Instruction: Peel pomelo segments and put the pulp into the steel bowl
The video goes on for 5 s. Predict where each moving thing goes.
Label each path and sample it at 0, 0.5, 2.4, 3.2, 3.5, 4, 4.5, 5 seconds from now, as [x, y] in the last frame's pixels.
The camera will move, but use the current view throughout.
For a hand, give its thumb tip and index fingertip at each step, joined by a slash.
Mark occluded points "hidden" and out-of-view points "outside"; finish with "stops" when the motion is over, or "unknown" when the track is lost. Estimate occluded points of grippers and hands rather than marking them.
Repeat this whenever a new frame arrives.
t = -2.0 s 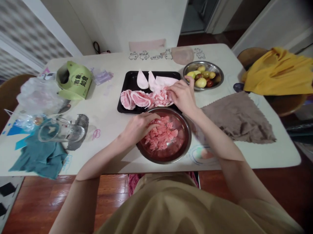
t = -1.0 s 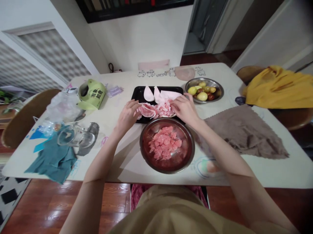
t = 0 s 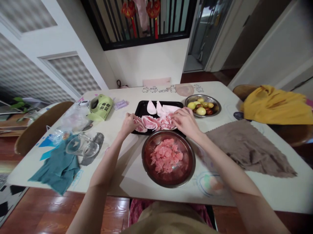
pink pomelo chunk with white pith: [139, 125] [141, 126] [159, 128] [158, 129] [157, 129] [160, 135] [158, 133] [156, 133]
left hand: [137, 124]/[137, 119] [144, 128]/[140, 123] [161, 130]/[157, 116] [163, 132]/[160, 122] [162, 132]/[162, 126] [161, 145]/[165, 133] [163, 136]/[164, 127] [159, 133]/[160, 130]
right hand: [173, 119]/[170, 121] [170, 121]/[168, 122] [166, 128]/[163, 117] [166, 128]/[161, 119] [167, 130]/[160, 120] [166, 142]/[162, 130] [165, 135]/[163, 124] [161, 136]/[159, 126]

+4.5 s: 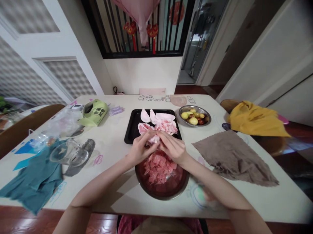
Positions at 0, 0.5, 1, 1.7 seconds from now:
pink pomelo chunk with white pith: [154, 140] [152, 140] [153, 138] [152, 153]
left hand: [158, 143]/[159, 134] [154, 140]/[155, 137] [157, 143]/[156, 132] [157, 162]/[157, 147]
right hand: [161, 142]/[159, 131] [157, 143]/[155, 133] [158, 144]/[157, 132] [159, 160]/[154, 146]

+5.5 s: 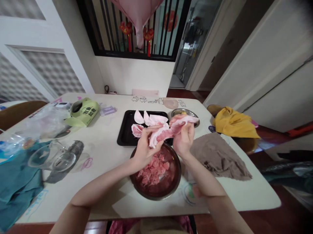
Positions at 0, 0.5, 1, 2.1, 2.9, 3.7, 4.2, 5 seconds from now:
pink pomelo chunk with white pith: [159, 136] [158, 131] [133, 135] [129, 132] stops
pink pomelo segment with membrane: [183, 122] [176, 119] [168, 121] [153, 128] [151, 134] stops
left hand: [162, 142]/[158, 132] [153, 125]/[152, 125] [136, 128]/[133, 129] [154, 134]/[151, 126] [148, 135]/[155, 134] [148, 132]/[154, 131] [147, 132]/[154, 132] [149, 134]/[151, 130]
right hand: [187, 123]/[177, 121] [186, 111]/[180, 112] [169, 114]/[163, 116] [154, 128]/[154, 126] [155, 135]/[151, 133] [155, 133]/[151, 131] [157, 133]/[154, 131] [156, 134]/[155, 132]

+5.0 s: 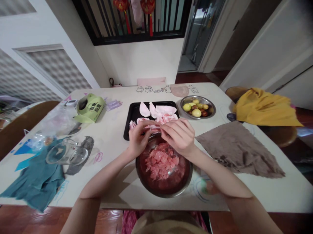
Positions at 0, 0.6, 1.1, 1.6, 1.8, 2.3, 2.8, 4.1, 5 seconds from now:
pink pomelo segment with membrane: [155, 129] [157, 132] [157, 134] [155, 126] [154, 126] [155, 125] [157, 118] [158, 123] [159, 127]
left hand: [154, 130]/[155, 125] [155, 127]/[157, 125] [156, 129]/[162, 121] [151, 122]/[154, 115] [152, 122]/[154, 116] [155, 117]/[157, 111] [157, 109]/[160, 105] [158, 116]/[163, 111] [158, 124]/[164, 117]
right hand: [162, 129]/[160, 128] [160, 131]/[158, 131] [165, 127]/[161, 128] [165, 119]/[162, 119] [161, 124]/[158, 123] [160, 124]/[157, 123] [166, 117]/[162, 114] [165, 120]/[164, 120] [164, 124]/[163, 127]

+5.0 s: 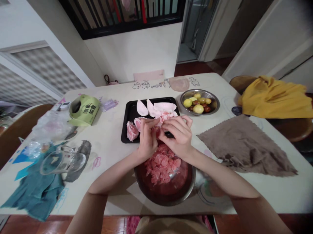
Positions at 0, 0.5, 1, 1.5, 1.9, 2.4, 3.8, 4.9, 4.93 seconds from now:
pink pomelo segment with membrane: [156, 131] [157, 131] [158, 131] [159, 129] [159, 127] [160, 122] [158, 125] stops
left hand: [155, 128]/[161, 120] [156, 126]/[162, 118] [157, 125]/[164, 118] [158, 122]/[164, 113] [158, 123]/[165, 114] [161, 123]/[166, 115] [156, 124]/[161, 120] [160, 124]/[163, 118] [160, 124]/[163, 118]
right hand: [161, 127]/[161, 131] [162, 127]/[160, 130] [162, 127]/[158, 130] [162, 124]/[161, 127] [166, 120]/[164, 123] [164, 121]/[163, 124] [163, 123]/[161, 123] [165, 121]/[162, 116] [165, 121]/[162, 116]

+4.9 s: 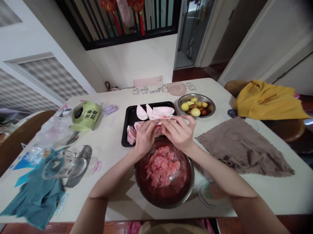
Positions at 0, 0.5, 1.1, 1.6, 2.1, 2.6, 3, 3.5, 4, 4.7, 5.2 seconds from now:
right hand: [163, 124]/[160, 120] [162, 124]/[158, 123] [163, 126]/[162, 127] [163, 124]/[161, 124] [164, 124]/[162, 125] [165, 123]/[163, 122] [168, 122]/[165, 126] [168, 119]/[167, 123] [161, 123]/[158, 121] [165, 121]/[164, 123] [165, 120]/[164, 120]

